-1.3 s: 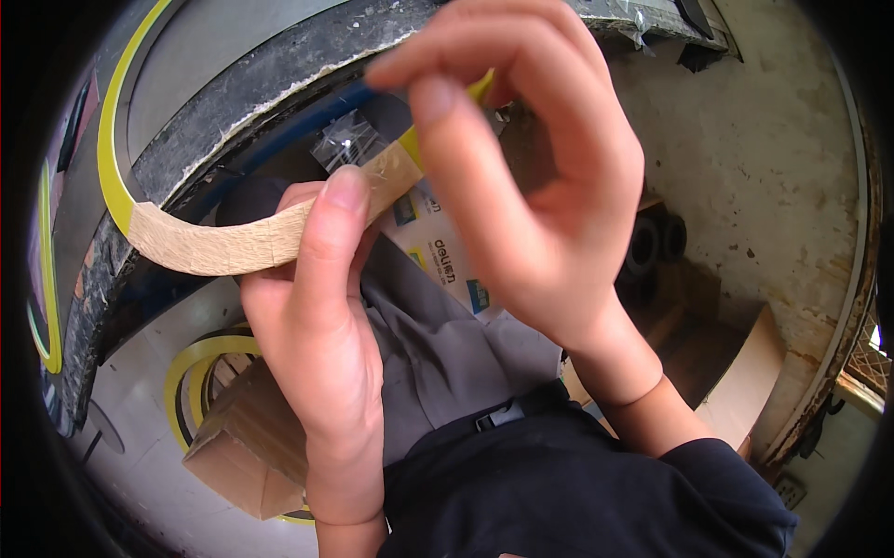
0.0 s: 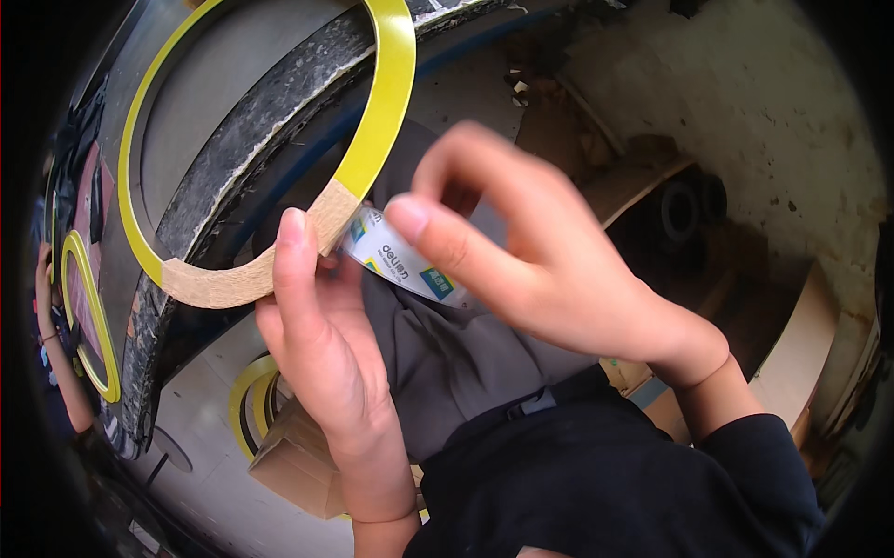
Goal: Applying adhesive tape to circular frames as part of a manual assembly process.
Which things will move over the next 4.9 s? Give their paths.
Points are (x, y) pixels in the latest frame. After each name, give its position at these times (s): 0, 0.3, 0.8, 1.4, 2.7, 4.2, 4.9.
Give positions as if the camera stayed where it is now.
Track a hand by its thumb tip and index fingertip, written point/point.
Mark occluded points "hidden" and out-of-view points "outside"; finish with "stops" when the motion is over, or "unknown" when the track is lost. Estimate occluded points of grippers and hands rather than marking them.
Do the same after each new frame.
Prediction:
yellow ring frame with brown paper wrap: (251, 282) (245, 287) (246, 284) (258, 308) (301, 348) (308, 342) (298, 340)
roll of clear tape with printed core: (402, 258) (367, 241) (380, 253) (303, 201) (269, 228) (428, 361) (443, 303)
left hand: (272, 217)/(318, 204) (259, 231)/(310, 228) (261, 235)/(315, 236) (278, 271)/(316, 256) (379, 301)/(370, 271) (411, 291)/(374, 250) (360, 335)/(351, 232)
right hand: (388, 213)/(407, 213) (356, 252)/(376, 303) (346, 228)/(355, 277) (362, 261)/(321, 220) (225, 103)/(294, 174) (367, 310)/(461, 418) (418, 314)/(507, 401)

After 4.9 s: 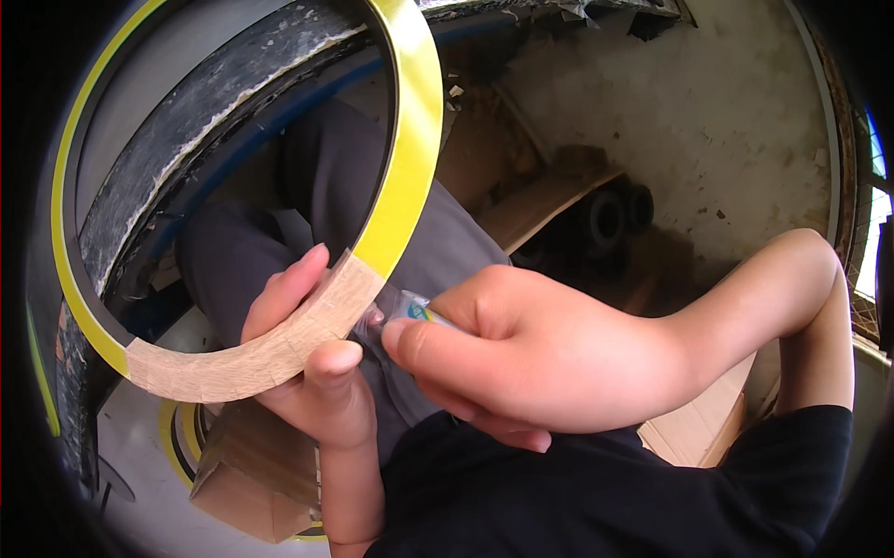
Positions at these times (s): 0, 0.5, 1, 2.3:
yellow ring frame with brown paper wrap: (251, 368) (239, 361) (170, 323) (169, 281)
roll of clear tape with printed core: (419, 321) (391, 299) (272, 211) (323, 280)
knife with black wrapped handle: hidden hidden outside (337, 252)
left hand: (333, 362)/(301, 238) (271, 370)/(283, 246) (229, 290)/(261, 245) (275, 255)/(263, 202)
right hand: (393, 333)/(493, 416) (350, 326)/(412, 399) (274, 311)/(278, 316) (364, 264)/(355, 220)

